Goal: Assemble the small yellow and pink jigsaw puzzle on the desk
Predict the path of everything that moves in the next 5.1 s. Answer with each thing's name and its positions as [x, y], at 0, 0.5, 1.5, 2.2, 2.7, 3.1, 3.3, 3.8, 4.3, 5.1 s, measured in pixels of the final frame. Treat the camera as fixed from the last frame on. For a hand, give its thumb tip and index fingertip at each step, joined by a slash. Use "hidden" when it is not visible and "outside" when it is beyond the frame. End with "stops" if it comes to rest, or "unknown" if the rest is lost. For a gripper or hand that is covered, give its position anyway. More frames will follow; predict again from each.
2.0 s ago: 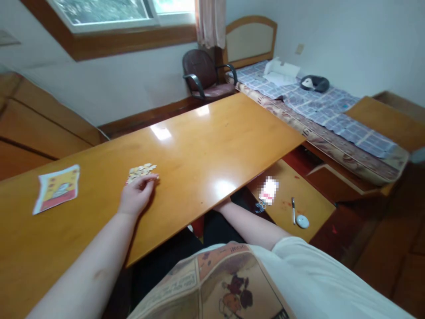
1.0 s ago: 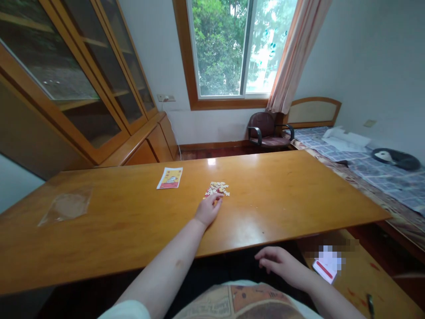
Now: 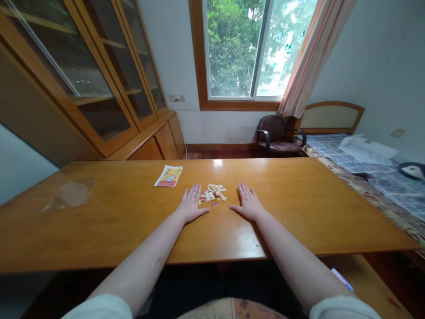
yellow puzzle piece: hidden hidden hidden hidden hidden [211, 185] [203, 183] [199, 182] stops
left hand: [208, 209]/[201, 186] [210, 209]/[202, 187] [207, 187]/[207, 182] [216, 195]/[217, 190] [216, 196]/[216, 194] [212, 187]/[212, 188] [204, 184]/[204, 185] [196, 182]/[196, 183] [209, 189]/[212, 188] [212, 190]/[212, 192]
right hand: [231, 207]/[240, 185] [230, 206]/[237, 188] [229, 183]/[228, 182] [220, 196]/[219, 193] [220, 195]/[220, 196] [221, 194]/[220, 195] [218, 198]/[218, 196] [218, 196]/[219, 198] [216, 202]/[216, 200] [218, 197]/[217, 196]

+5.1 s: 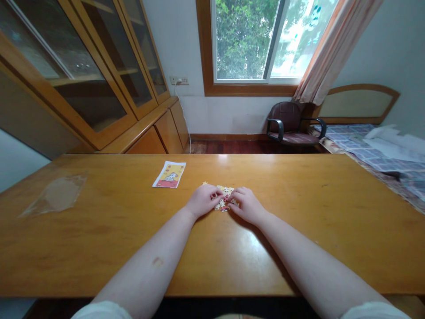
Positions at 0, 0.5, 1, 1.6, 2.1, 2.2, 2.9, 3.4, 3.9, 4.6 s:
pink puzzle piece: [225, 210] [226, 219] [243, 196] hidden hidden hidden hidden hidden hidden hidden
left hand: [222, 196]/[222, 198] [205, 189]/[205, 190] [213, 192]/[218, 188] [213, 191]/[214, 191] [208, 186]/[209, 186] [213, 189]/[217, 187] [207, 187]/[212, 187] [212, 190]/[214, 183] [212, 189]/[212, 182] [214, 186]/[215, 182]
right hand: [229, 204]/[228, 203] [228, 220]/[229, 221] [245, 193]/[249, 201] [238, 194]/[237, 190] [242, 189]/[241, 190] [241, 189]/[240, 190] [243, 189]/[242, 191] [237, 192]/[237, 188] [233, 195]/[233, 186] [230, 196]/[227, 188]

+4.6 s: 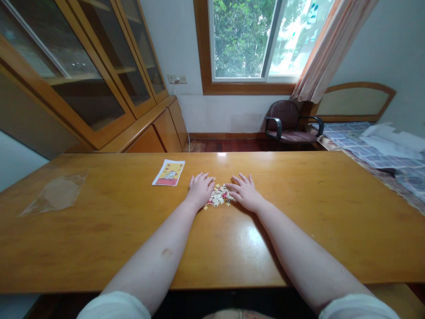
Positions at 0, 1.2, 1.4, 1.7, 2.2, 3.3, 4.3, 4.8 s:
left hand: [213, 183]/[214, 180] [218, 190]/[221, 184] [220, 192]/[223, 187] [223, 190]/[224, 182] [219, 192]/[223, 188] [218, 192]/[222, 191] [219, 191]/[220, 183] [218, 192]/[223, 189]

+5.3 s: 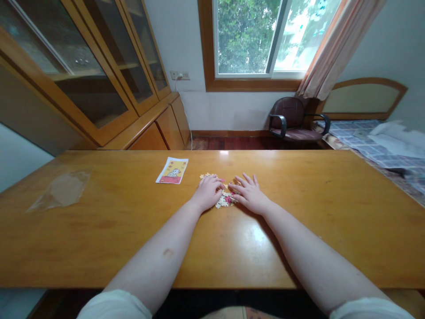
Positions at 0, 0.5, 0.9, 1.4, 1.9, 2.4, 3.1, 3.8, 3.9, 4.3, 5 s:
pink puzzle piece: [221, 188] [219, 178] stops
left hand: [221, 190]/[224, 190] [221, 189]/[223, 182] [221, 190]/[223, 186] [221, 190]/[222, 181] [224, 193]/[227, 187] [223, 192]/[226, 187] [233, 201]/[235, 195] [213, 182]/[215, 177] [205, 181]/[211, 176] [206, 185]/[213, 186] [217, 193]/[226, 189]
right hand: [232, 196]/[229, 185] [230, 198]/[227, 189] [232, 195]/[230, 186] [243, 184]/[238, 190] [239, 191]/[238, 193] [246, 182]/[246, 185] [238, 191]/[235, 191] [248, 182]/[243, 182] [243, 188]/[239, 188] [242, 188]/[238, 185] [244, 189]/[239, 190]

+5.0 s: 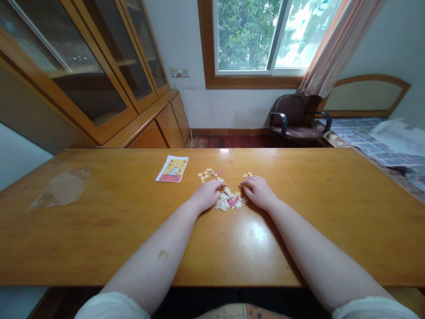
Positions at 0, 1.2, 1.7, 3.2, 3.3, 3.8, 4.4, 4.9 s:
left hand: [217, 192]/[226, 187] [220, 190]/[226, 190] [220, 192]/[228, 192] [223, 188]/[225, 188] [222, 188]/[225, 189] [221, 190]/[225, 191] [227, 191]/[226, 191] [226, 189]/[224, 189]
right hand: [244, 188]/[239, 188] [240, 190]/[236, 186] [234, 200]/[228, 193] [237, 191]/[235, 189] [234, 196]/[232, 191] [231, 200]/[227, 190] [236, 190]/[232, 184] [235, 192]/[232, 187]

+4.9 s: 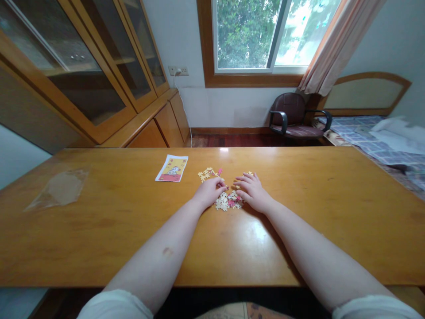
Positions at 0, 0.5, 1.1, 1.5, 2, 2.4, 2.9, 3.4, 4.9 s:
left hand: [226, 189]/[225, 189] [233, 190]/[230, 190] [214, 183]/[213, 185] [219, 186]/[224, 187] [222, 193]/[226, 193] [223, 192]/[225, 192] [221, 186]/[223, 186] [221, 189]/[226, 188] [217, 183]/[222, 182]
right hand: [236, 191]/[233, 186] [235, 190]/[237, 189] [244, 183]/[242, 184] [241, 187]/[239, 187] [239, 189]/[239, 190] [236, 193]/[232, 190] [236, 195]/[233, 193] [237, 192]/[234, 191] [229, 205]/[225, 194]

